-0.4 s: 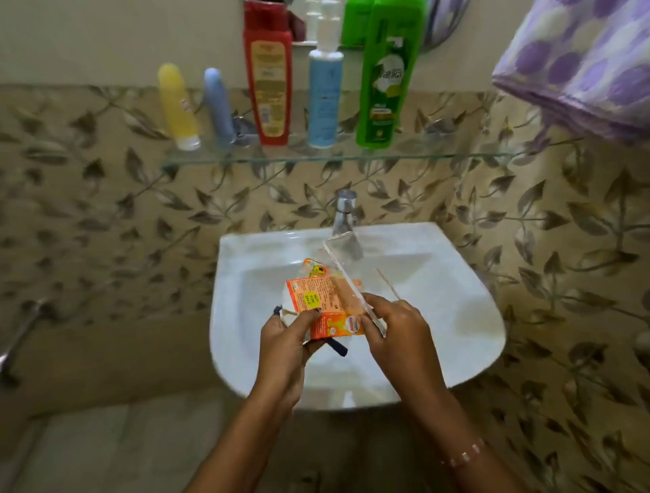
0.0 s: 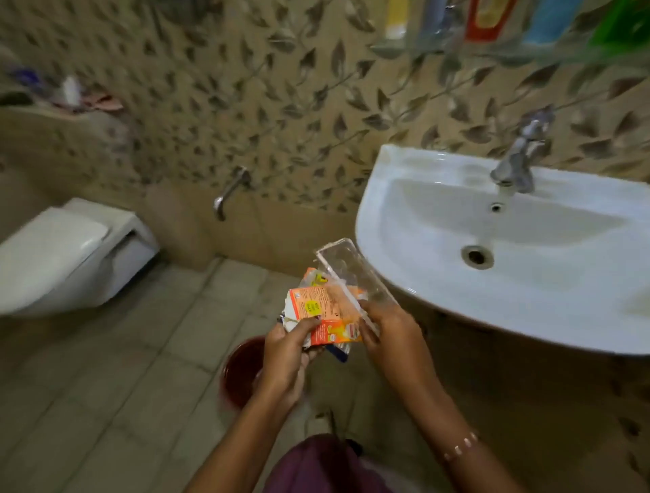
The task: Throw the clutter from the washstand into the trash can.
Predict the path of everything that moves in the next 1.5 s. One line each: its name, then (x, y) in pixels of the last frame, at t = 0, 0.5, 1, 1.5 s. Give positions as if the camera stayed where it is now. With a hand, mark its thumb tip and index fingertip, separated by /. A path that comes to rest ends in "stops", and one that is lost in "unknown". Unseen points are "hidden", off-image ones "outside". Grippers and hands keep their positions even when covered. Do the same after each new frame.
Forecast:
bunch of orange packaging and a dark-handled item: (318, 311) (201, 369) (233, 383) (242, 387)
clear plastic container: (353, 278) (229, 339) (251, 364) (254, 373)
left hand: (317, 320)/(315, 308) (203, 369)/(202, 360) (236, 379)/(237, 382) (238, 385)/(244, 379)
right hand: (357, 320)/(350, 296) (230, 375)/(224, 364) (253, 382)/(250, 382) (259, 376)/(259, 378)

